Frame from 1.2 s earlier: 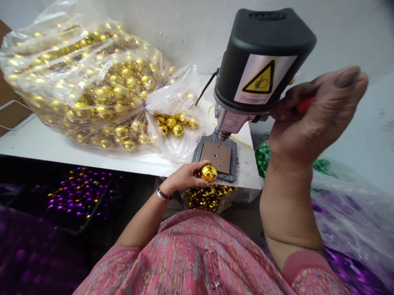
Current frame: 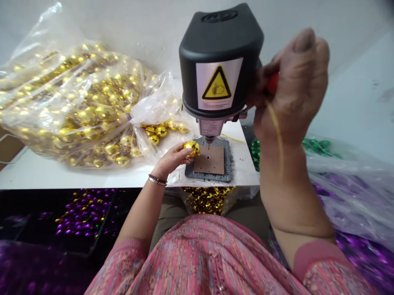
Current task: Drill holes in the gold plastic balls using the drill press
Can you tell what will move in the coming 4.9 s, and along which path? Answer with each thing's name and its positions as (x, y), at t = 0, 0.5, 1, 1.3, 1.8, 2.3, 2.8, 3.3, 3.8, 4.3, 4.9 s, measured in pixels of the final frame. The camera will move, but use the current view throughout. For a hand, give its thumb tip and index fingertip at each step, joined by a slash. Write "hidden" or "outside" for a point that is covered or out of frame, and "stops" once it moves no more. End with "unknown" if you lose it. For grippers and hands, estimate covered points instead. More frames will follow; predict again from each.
drill press lever with red knob: (270, 85) (273, 66) (273, 66) (273, 108) (253, 132) (246, 132) (248, 132) (269, 106) (268, 110) (266, 114) (267, 116)
gold plastic ball: (192, 149) (202, 151) (209, 153) (209, 154) (210, 154) (209, 154) (209, 155) (206, 171) hidden hidden hidden
left hand: (193, 149)/(194, 145) (206, 155)/(203, 147) (211, 161)/(208, 145) (212, 162)/(208, 146) (212, 162)/(210, 147) (211, 162)/(211, 150) (212, 163)/(211, 148) (205, 181)/(206, 160) (171, 147)/(174, 140) unknown

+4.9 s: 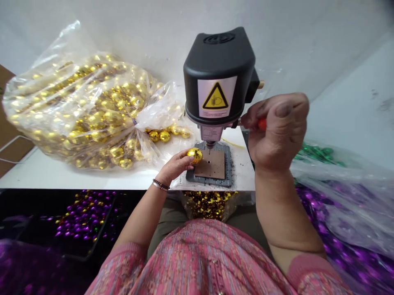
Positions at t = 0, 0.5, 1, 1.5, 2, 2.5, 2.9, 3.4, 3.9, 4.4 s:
drill press lever with red knob: (260, 124) (261, 124) (265, 114) (258, 134) (249, 133) (244, 136) (241, 135) (263, 120) (260, 121) (260, 125)
gold plastic ball: (195, 156) (203, 157) (209, 158) (210, 158) (210, 158) (211, 159) (210, 159) (209, 164) hidden hidden
gold plastic ball: (164, 136) (164, 136) (164, 136) (164, 136) (164, 136) (164, 136) (164, 136) (164, 136) (164, 136) (173, 140)
left hand: (195, 157)/(198, 152) (207, 161)/(205, 152) (212, 164)/(211, 151) (213, 166)/(210, 149) (213, 166)/(211, 149) (212, 166)/(211, 152) (212, 166)/(212, 152) (210, 173)/(209, 156) (167, 141)/(169, 137) (178, 144)/(174, 137)
right hand: (276, 106)/(262, 115) (280, 105)/(257, 114) (292, 85)/(260, 103) (273, 114)/(257, 128) (255, 150)/(246, 156) (258, 165)/(242, 161) (250, 167)/(241, 167) (301, 89)/(259, 113) (286, 95)/(263, 110) (283, 108)/(261, 114)

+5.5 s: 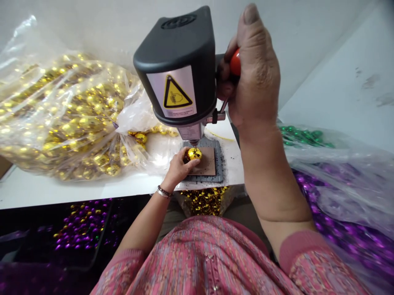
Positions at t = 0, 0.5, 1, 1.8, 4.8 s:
drill press lever with red knob: (235, 67) (237, 71) (225, 126) (223, 131) (239, 67)
clear plastic bag of gold balls: (69, 119) (69, 119) (69, 119) (69, 119) (79, 134)
left hand: (198, 159)/(194, 150) (201, 163)/(197, 148) (201, 163)/(197, 149) (202, 163)/(198, 149) (110, 171)/(102, 171)
right hand: outside/(233, 56) outside/(233, 62) (228, 141)/(223, 150) (231, 155)/(224, 159) (125, 115)/(128, 114)

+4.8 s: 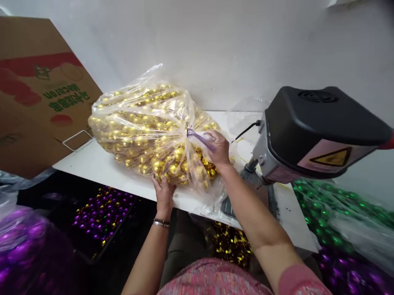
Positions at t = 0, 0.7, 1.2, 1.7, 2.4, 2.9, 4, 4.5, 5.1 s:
drill press lever with red knob: (387, 143) (387, 143) (387, 143) (387, 143) (387, 143) (387, 143) (390, 141) (353, 196) (346, 196)
gold plastic ball: hidden hidden hidden (200, 159) (243, 185) (251, 188) (252, 190) stops
left hand: (165, 174)/(154, 170) (193, 185)/(187, 168) (190, 183)/(190, 171) (206, 178)/(203, 163) (251, 190)/(242, 182) (254, 195)/(246, 179) (256, 199)/(251, 182) stops

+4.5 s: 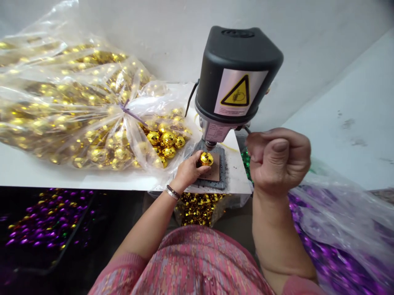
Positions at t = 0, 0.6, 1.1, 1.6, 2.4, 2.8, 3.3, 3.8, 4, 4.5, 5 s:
drill press lever with red knob: (252, 138) (251, 141) (265, 148) (273, 132) (273, 139) (277, 138) (275, 81) (275, 81) (278, 81) (261, 140) (252, 141)
gold plastic ball: (206, 160) (206, 160) (206, 160) (204, 182) hidden hidden hidden hidden hidden hidden hidden
gold plastic ball: hidden hidden hidden hidden (175, 152) (196, 159) (198, 156) (205, 159) stops
left hand: (209, 167)/(205, 152) (208, 167)/(205, 153) (209, 168)/(206, 154) (204, 192)/(205, 172) (176, 156)/(170, 147) (200, 165)/(197, 154) (202, 159)/(197, 152) (208, 166)/(203, 150) (208, 166)/(203, 150) stops
right hand: (274, 140)/(259, 135) (272, 157)/(253, 151) (298, 133)/(268, 135) (317, 95)/(273, 105) (310, 109)/(273, 112) (308, 109)/(272, 111) (295, 27)/(282, 52) (302, 33)/(279, 55) (313, 23)/(282, 55) (277, 138)/(258, 134) (273, 153)/(260, 146)

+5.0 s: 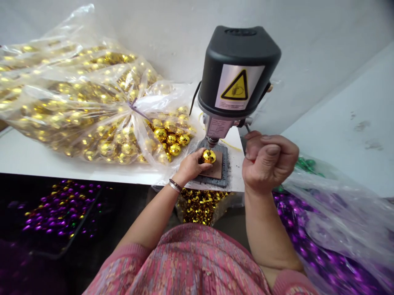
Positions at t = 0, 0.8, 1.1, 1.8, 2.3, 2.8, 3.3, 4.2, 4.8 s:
drill press lever with red knob: (251, 135) (278, 108) (278, 110) (277, 116) (278, 116) (281, 110) (277, 78) (262, 129) (253, 135)
gold plastic ball: (209, 157) (207, 166) (206, 195) hidden hidden hidden hidden hidden hidden
gold plastic ball: (175, 150) (175, 150) (175, 150) (181, 144) (197, 158) (201, 155) (202, 155) (208, 156) (209, 157)
left hand: (211, 166)/(208, 150) (207, 177)/(208, 159) (194, 174)/(196, 162) (185, 152)/(178, 139) (200, 162)/(195, 150) (204, 158)/(200, 150) (205, 159)/(202, 149) (212, 163)/(209, 148) (213, 164)/(211, 153)
right hand: (271, 147)/(259, 140) (324, 55)/(284, 80) (316, 68)/(279, 83) (315, 82)/(276, 91) (317, 81)/(276, 93) (326, 67)/(277, 85) outside/(278, 55) (277, 118)/(267, 111) (267, 147)/(258, 139)

